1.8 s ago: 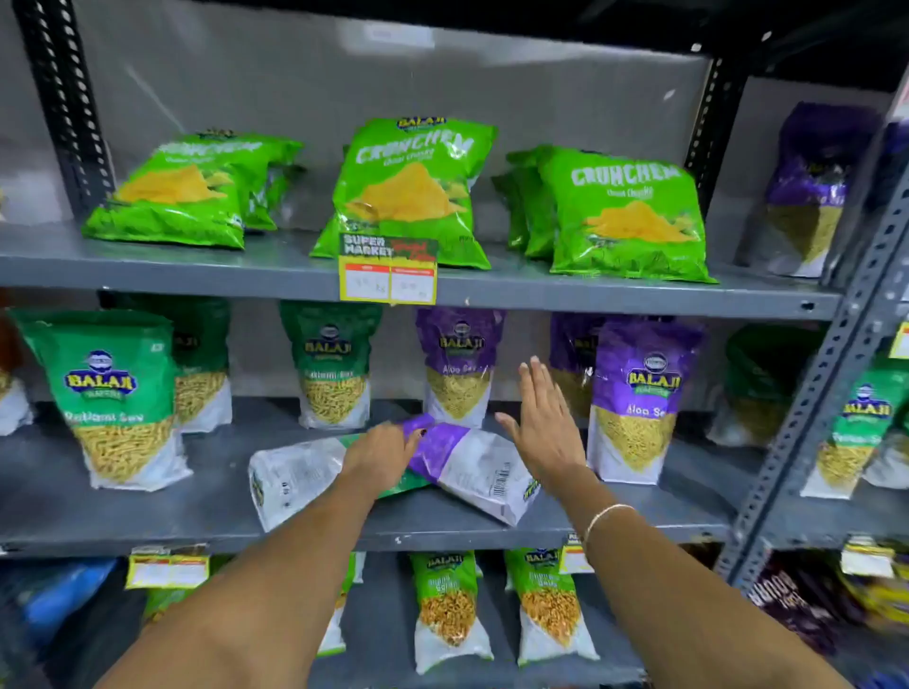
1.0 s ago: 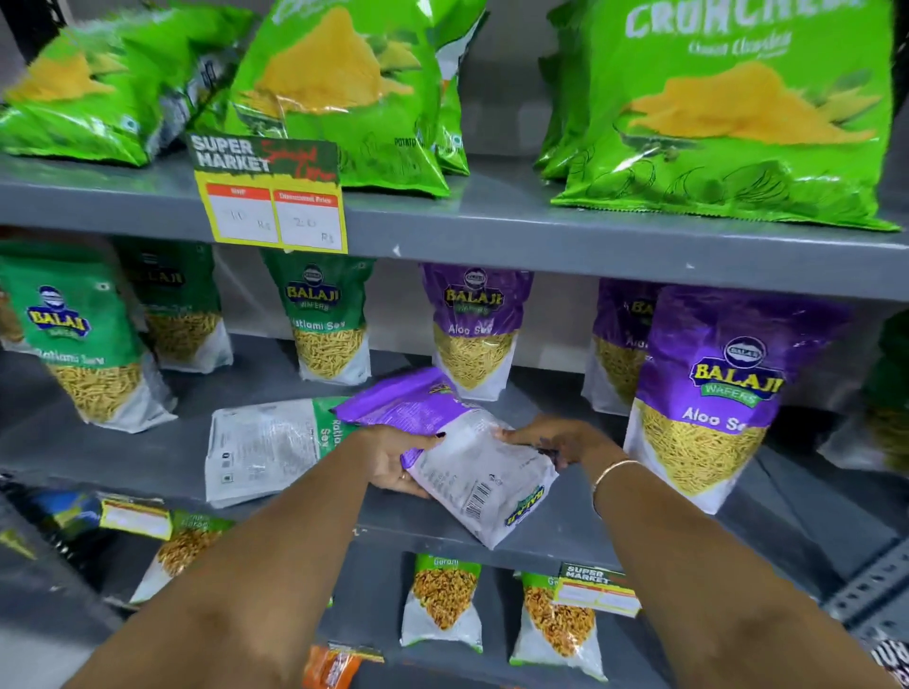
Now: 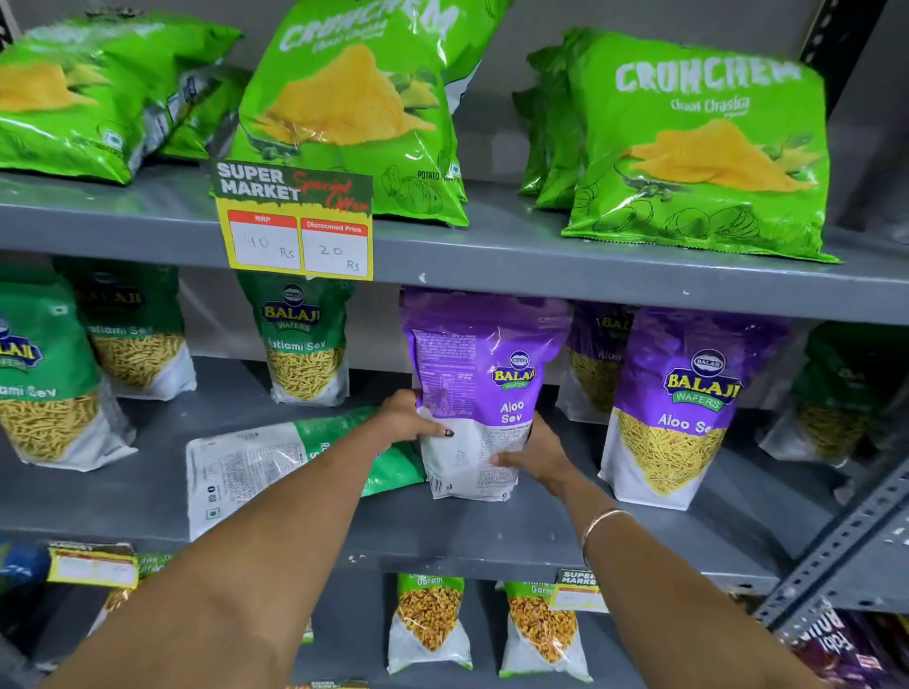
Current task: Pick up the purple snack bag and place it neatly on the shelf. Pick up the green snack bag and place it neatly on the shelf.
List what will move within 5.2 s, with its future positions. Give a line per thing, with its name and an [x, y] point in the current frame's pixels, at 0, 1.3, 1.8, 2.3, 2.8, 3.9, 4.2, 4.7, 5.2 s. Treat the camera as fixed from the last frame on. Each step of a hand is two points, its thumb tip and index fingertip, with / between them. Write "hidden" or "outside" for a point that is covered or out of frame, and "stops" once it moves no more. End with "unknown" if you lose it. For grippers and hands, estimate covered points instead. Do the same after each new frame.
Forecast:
green Balaji Ratlami Sev bag: [295, 463] [295, 463] [295, 463] [295, 463] [251, 474] [241, 373] [240, 384] [238, 381] [265, 381]
left hand: [448, 439]/[443, 418] [439, 442]/[418, 407] [447, 437]/[421, 401] [330, 427]/[315, 395] [253, 446]/[258, 456] [213, 442]/[233, 408] [206, 439]/[225, 418] [223, 459]/[238, 386] [230, 447]/[237, 414]
right hand: [481, 465]/[508, 426] [495, 450]/[495, 427] [488, 454]/[493, 425] [448, 473]/[456, 483] [304, 460]/[312, 478] [276, 391]/[308, 406] [297, 407]/[291, 422] [222, 467]/[292, 415] [297, 436]/[325, 404]

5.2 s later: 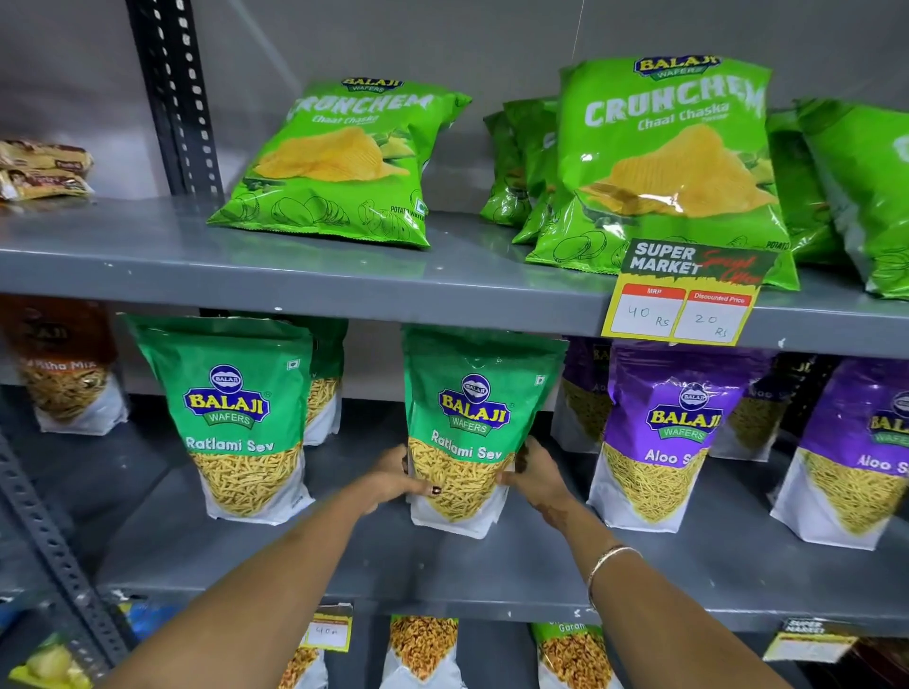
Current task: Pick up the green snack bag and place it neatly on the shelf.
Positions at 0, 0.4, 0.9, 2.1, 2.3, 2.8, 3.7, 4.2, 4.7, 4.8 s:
green Balaji Ratlami Sev bag: [469, 429] [470, 428] [475, 426] [475, 426] [475, 426] [475, 426] [471, 427] [471, 459] stops
green Balaji Ratlami Sev bag: [234, 418] [234, 418] [234, 418] [224, 452] [217, 458] [200, 464] stops
left hand: [430, 497]/[417, 461] [445, 493]/[423, 459] [407, 504]/[387, 507] [192, 546]/[189, 513] [187, 554]/[184, 518] [173, 593]/[155, 601] [444, 513]/[416, 483] [441, 556]/[419, 519] stops
right hand: [494, 483]/[506, 449] [488, 489]/[493, 446] [493, 518]/[514, 518] [222, 548]/[282, 495] [221, 556]/[276, 503] [287, 544]/[342, 516] [476, 515]/[493, 472] [473, 551]/[501, 495] stops

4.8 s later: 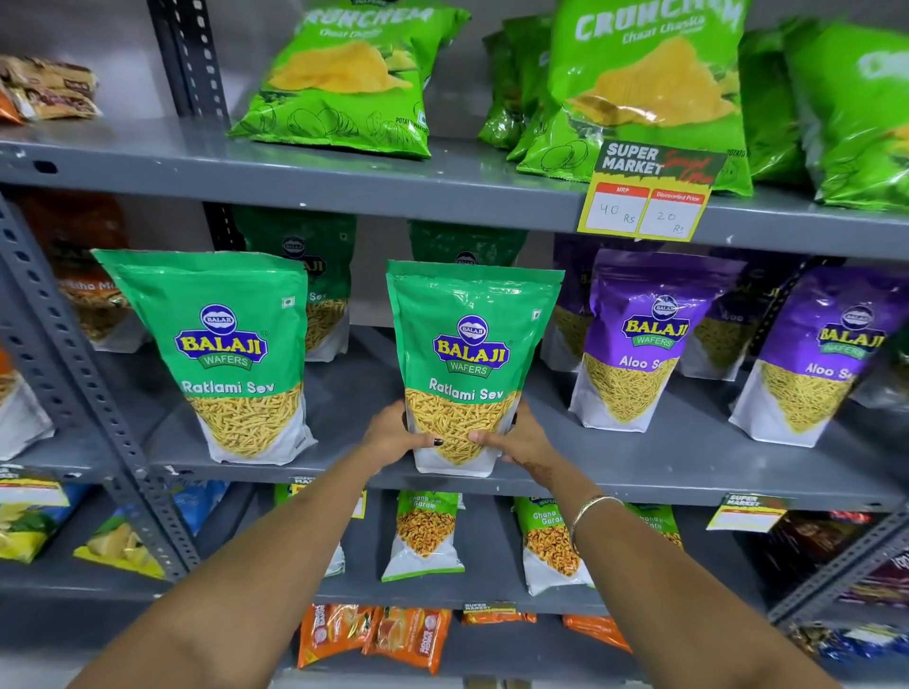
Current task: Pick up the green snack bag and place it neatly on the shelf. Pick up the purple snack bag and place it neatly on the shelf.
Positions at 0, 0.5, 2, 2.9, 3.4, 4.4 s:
purple Balaji Aloo Sev bag: [642, 341] [642, 341] [664, 375] [667, 381] [659, 380] [659, 380]
green Balaji Ratlami Sev bag: [464, 365] [465, 368] [444, 369] stops
purple Balaji Aloo Sev bag: [821, 357] [821, 357] [821, 357] [821, 357] [821, 357] [878, 392]
left hand: [438, 441]/[421, 413] [432, 453]/[405, 444] [638, 456]/[600, 437] [637, 463]/[588, 441] [798, 456]/[761, 447] [820, 466]/[817, 446]
right hand: [466, 433]/[494, 398] [484, 436]/[520, 406] [667, 448]/[664, 418] [670, 454]/[670, 423] [829, 438]/[845, 428] [869, 463]/[855, 436]

